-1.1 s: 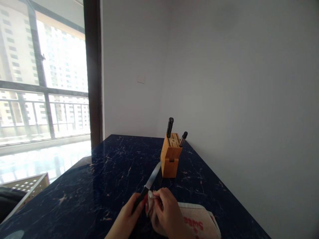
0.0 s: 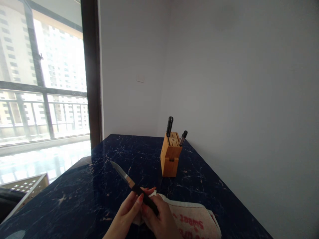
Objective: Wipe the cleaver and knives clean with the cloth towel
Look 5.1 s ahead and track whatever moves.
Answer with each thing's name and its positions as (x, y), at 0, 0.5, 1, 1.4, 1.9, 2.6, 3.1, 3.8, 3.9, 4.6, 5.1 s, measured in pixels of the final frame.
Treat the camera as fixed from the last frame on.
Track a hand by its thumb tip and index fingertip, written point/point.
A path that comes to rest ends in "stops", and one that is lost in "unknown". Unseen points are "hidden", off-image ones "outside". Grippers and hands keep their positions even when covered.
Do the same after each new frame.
small black-handled knife: (133, 185) (133, 188) (121, 180) (127, 186) (136, 194) (139, 194) (137, 194) (133, 192) (133, 193) (138, 198) (128, 187)
white towel with red lettering: (186, 219) (184, 219) (184, 220) (200, 224) (192, 220) (196, 221) (199, 222) (203, 221) (203, 220) (196, 222) (200, 221)
left hand: (142, 196)/(148, 188) (127, 181)/(131, 177) (116, 178)/(118, 177) (124, 183)/(125, 182) (137, 191)/(137, 191) (137, 191)/(135, 189) (133, 189)/(133, 188) (130, 186)/(131, 186) (130, 185)/(131, 185) (136, 191)/(137, 191) (124, 180)/(126, 179)
right hand: (145, 209)/(142, 197) (150, 210)/(149, 196) (141, 218)/(143, 199) (164, 196)/(160, 194) (149, 201)/(144, 198) (154, 197)/(150, 198) (157, 196)/(154, 198) (162, 198)/(159, 200) (161, 200)/(158, 201) (153, 204)/(148, 203) (157, 197)/(153, 190)

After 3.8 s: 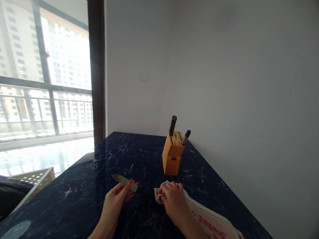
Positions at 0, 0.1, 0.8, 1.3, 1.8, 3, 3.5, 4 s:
small black-handled knife: (136, 188) (136, 189) (141, 194) (131, 183) (138, 188) (135, 182) (141, 195) (146, 196)
white towel with red lettering: (204, 218) (204, 218) (198, 219) (201, 218) (198, 217) (203, 219) (198, 220) (200, 219)
left hand: (134, 181)/(135, 182) (133, 181)/(134, 181) (139, 186)/(140, 187) (128, 176)/(129, 175) (135, 181)/(138, 180) (132, 179)/(129, 196) (142, 191)/(139, 207) (145, 194)/(142, 210)
right hand: (165, 195)/(161, 197) (164, 196)/(161, 198) (156, 200)/(151, 199) (159, 193)/(155, 186) (149, 205)/(149, 203) (161, 197)/(160, 195) (156, 194)/(154, 194) (158, 193)/(156, 191)

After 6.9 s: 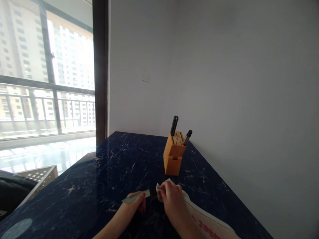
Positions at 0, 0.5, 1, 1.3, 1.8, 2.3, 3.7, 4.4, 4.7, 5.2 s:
small black-handled knife: (148, 193) (149, 194) (148, 194) (147, 192) (142, 182) (172, 169) (193, 129) (185, 135) stops
wide knife with black and silver handle: (187, 137) (187, 137) (187, 137) (187, 137) (187, 137) (187, 137) (187, 137) (187, 137) (188, 135) (218, 113)
white towel with red lettering: (202, 220) (202, 221) (208, 222) (208, 221) (189, 213) (179, 213) stops
left hand: (147, 191)/(144, 209) (148, 194)/(146, 211) (148, 192)/(146, 210) (145, 188)/(143, 207) (132, 182)/(130, 202) (134, 176)/(139, 193) (137, 180)/(142, 194) stops
right hand: (164, 191)/(160, 190) (161, 191)/(158, 192) (171, 186)/(169, 188) (171, 185)/(169, 189) (152, 190)/(156, 175) (174, 167)/(171, 166) (193, 121)/(194, 129) (194, 122)/(194, 123) (184, 134)/(186, 141) (233, 97)/(226, 101)

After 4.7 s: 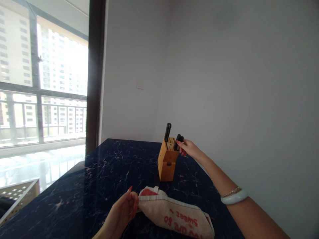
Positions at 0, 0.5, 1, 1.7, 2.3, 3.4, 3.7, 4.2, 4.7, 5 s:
wide knife with black and silver handle: (181, 141) (204, 123) (145, 189) (132, 181) (142, 197) (145, 207) (142, 209) (146, 208) (146, 210) (142, 211)
white towel with red lettering: (175, 214) (175, 214) (175, 214) (183, 212) (191, 214) (199, 220) (192, 223) (197, 223) (198, 223) (191, 224)
left hand: (133, 189)/(138, 203) (134, 189)/(138, 202) (142, 198)/(151, 193) (137, 192)/(136, 194) (139, 204)/(140, 203) (141, 211)/(140, 216) stops
right hand: (177, 140)/(179, 147) (213, 112)/(209, 114) (153, 199)/(152, 196) (154, 209)/(145, 207) (159, 209)/(153, 205) (162, 197)/(158, 199) (154, 204)/(149, 207) (159, 205)/(154, 207) (161, 201)/(155, 203) (153, 207)/(148, 208)

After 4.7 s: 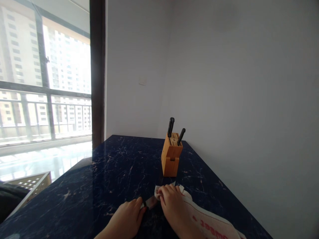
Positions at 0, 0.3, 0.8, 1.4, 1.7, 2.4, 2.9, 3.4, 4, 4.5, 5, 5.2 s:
white towel with red lettering: (203, 218) (195, 219) (208, 218) (199, 219) (197, 220) (207, 219) (207, 218) (197, 221) (195, 222) (195, 222) (203, 222) (208, 220)
right hand: (164, 195)/(158, 196) (156, 200)/(151, 202) (179, 184)/(174, 181) (161, 200)/(155, 202) (158, 200)/(153, 202) (174, 184)/(169, 186) (174, 188)/(169, 190) (158, 200)/(152, 202) (150, 208)/(148, 203) (155, 203)/(150, 204) (165, 195)/(159, 195) (173, 188)/(166, 187)

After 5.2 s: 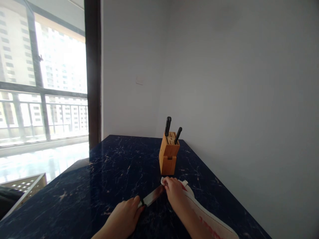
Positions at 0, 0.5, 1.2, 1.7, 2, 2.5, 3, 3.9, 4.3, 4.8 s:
wide knife with black and silver handle: (147, 200) (146, 200) (143, 202) (172, 185) (143, 202) stops
white towel with red lettering: (202, 214) (205, 214) (193, 215) (188, 215) stops
left hand: (142, 204)/(141, 209) (142, 203)/(140, 208) (141, 204)/(141, 208) (143, 207)/(145, 207) (143, 204)/(144, 206) (143, 205)/(144, 206) (142, 205)/(144, 203) (143, 207)/(145, 203) (143, 205)/(144, 203) (143, 206)/(144, 205)
right hand: (169, 185)/(163, 185) (174, 185)/(168, 185) (153, 198)/(148, 199) (150, 200)/(144, 201) (152, 201)/(146, 202) (152, 203)/(147, 203) stops

